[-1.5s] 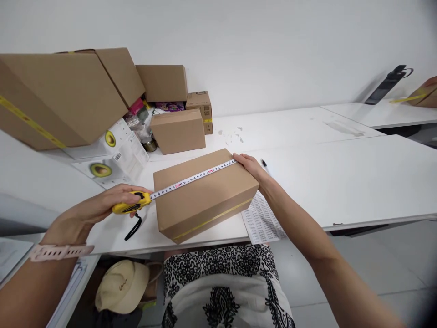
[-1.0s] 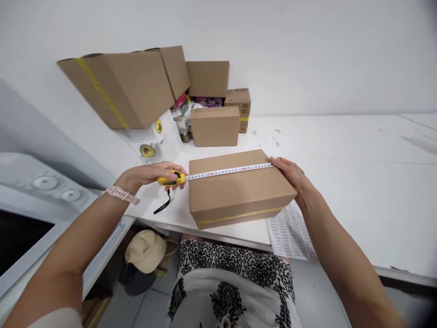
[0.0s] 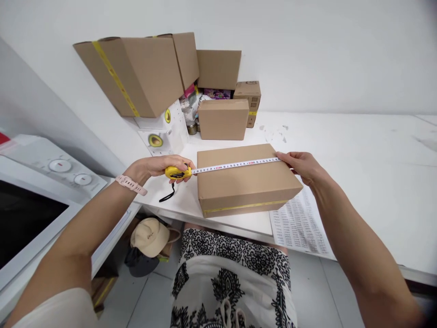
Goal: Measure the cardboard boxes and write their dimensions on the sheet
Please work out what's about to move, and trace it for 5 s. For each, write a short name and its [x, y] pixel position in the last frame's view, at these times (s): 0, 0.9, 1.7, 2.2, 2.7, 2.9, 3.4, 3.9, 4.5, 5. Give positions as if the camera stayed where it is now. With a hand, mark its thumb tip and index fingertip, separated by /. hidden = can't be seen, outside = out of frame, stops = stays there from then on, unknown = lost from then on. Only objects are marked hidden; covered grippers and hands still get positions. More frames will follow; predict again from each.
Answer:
cardboard box with yellow tape: [244, 179] [244, 179] [244, 179] [244, 179] [244, 179] [244, 179] [244, 179] [245, 175] [237, 159] [237, 159]
yellow tape measure: [179, 172] [264, 287] [317, 275] [313, 277] [305, 267] [278, 258] [188, 234] [175, 183] [236, 218] [237, 226]
left hand: [189, 171]/[194, 176] [276, 321]/[269, 260] [345, 283]/[305, 235] [345, 284]/[306, 241] [324, 264]/[303, 241] [295, 258]/[285, 240] [192, 227]/[189, 215] [170, 170]/[172, 169] [246, 190]/[252, 202] [255, 197]/[258, 209]
right hand: [273, 154]/[284, 163] [261, 128]/[272, 134] unknown

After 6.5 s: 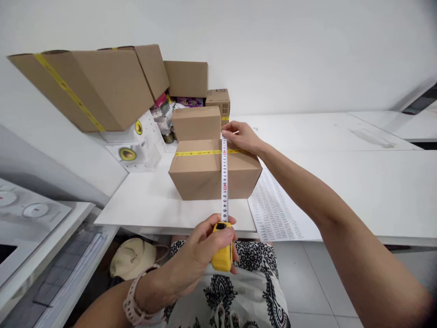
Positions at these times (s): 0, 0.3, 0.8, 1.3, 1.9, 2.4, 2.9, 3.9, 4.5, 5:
yellow tape measure: [223, 246] [236, 233] [276, 210] [280, 194] hidden hidden [273, 198] hidden hidden hidden
black and clear pen: [283, 172] [283, 172] [283, 172] [293, 159] [301, 154] [320, 152] [304, 152] stops
printed paper sheet: [277, 209] [277, 209] [277, 209] [288, 210] [280, 211] stops
left hand: [235, 229]/[236, 225] [249, 245]/[242, 215] [282, 219]/[276, 186] [281, 195]/[280, 189] [294, 196]/[281, 177] [289, 196]/[280, 180] [295, 192]/[282, 179] [289, 192]/[279, 178] unknown
right hand: [221, 132]/[222, 133] [277, 123]/[279, 123] [295, 171]/[297, 176] [286, 160]/[280, 157] [297, 145]/[280, 154] [292, 150]/[296, 159] [279, 160]/[281, 162] [279, 165]/[283, 166] stops

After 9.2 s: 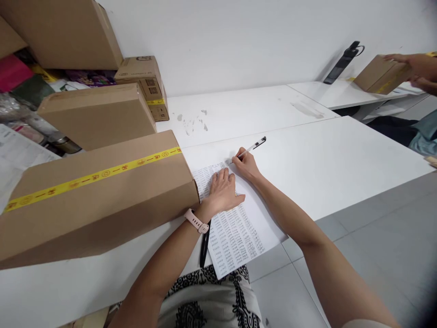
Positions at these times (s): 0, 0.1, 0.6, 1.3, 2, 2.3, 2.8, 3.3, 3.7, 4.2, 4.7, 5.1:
cardboard box with yellow tape: [100, 198] [100, 198] [100, 198] [100, 198] [100, 198] [100, 198] [90, 232] [112, 248] [115, 259] stops
yellow tape measure: hidden hidden [232, 200] [172, 297] outside [18, 297] outside outside outside outside outside outside
black and clear pen: [251, 149] [251, 149] [237, 167] [221, 178] stops
left hand: [244, 195]/[232, 176] [244, 195]/[232, 176] [233, 207]/[229, 195] [186, 298]/[173, 243] [22, 320]/[37, 277] [42, 298]/[57, 251] outside/[5, 260] outside/[9, 284] outside/[14, 286] outside outside unknown
right hand: [234, 159]/[239, 161] [234, 158]/[239, 159] [243, 157]/[233, 151] [174, 310]/[189, 277] [196, 199]/[203, 195] [197, 196]/[201, 193] [180, 180]/[196, 186] [186, 170]/[194, 171] [185, 174]/[192, 174] [185, 173]/[194, 173] [185, 174]/[195, 175] [185, 159]/[198, 166]

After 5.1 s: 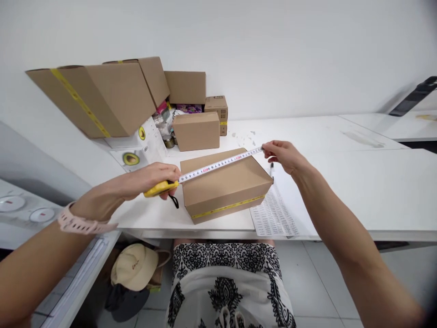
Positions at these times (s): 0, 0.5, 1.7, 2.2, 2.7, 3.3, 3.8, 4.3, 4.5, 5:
cardboard box with yellow tape: [224, 185] [224, 185] [224, 185] [224, 185] [224, 185] [224, 185] [219, 171] [211, 166] stops
yellow tape measure: [162, 189] [263, 246] [264, 226] [260, 219] [254, 213] [167, 228] [159, 198] [223, 199] [230, 178] [229, 184]
left hand: [183, 178]/[176, 189] [263, 232]/[261, 222] [261, 212]/[245, 198] [256, 206]/[242, 195] [248, 199]/[246, 197] [166, 219]/[155, 219] [148, 189]/[151, 188] [221, 178]/[224, 184] [227, 161]/[230, 168] [225, 164]/[228, 171]
right hand: [259, 147]/[266, 152] [219, 148]/[222, 144] [233, 147]/[228, 152] [235, 149]/[228, 153] [233, 152]/[225, 147] [271, 163]/[266, 168] [258, 170]/[258, 162] [230, 129]/[224, 130] [216, 131]/[211, 131] [214, 140]/[211, 141]

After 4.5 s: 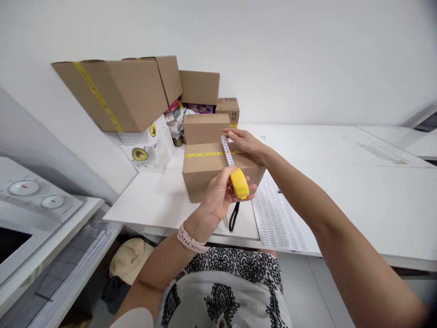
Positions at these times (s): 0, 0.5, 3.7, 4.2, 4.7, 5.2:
yellow tape measure: [239, 183] [236, 189] [220, 184] [215, 184] stops
black and clear pen: [279, 190] [279, 190] [279, 190] [279, 190] [279, 190] [299, 167]
printed paper sheet: [283, 217] [283, 217] [283, 217] [283, 217] [297, 201] [300, 197]
left hand: [238, 165]/[240, 172] [235, 168]/[237, 176] [228, 186]/[224, 177] [273, 184]/[274, 176] [273, 190]/[276, 175] [279, 193]/[277, 176]
right hand: [228, 132]/[222, 133] [224, 141]/[220, 143] unknown

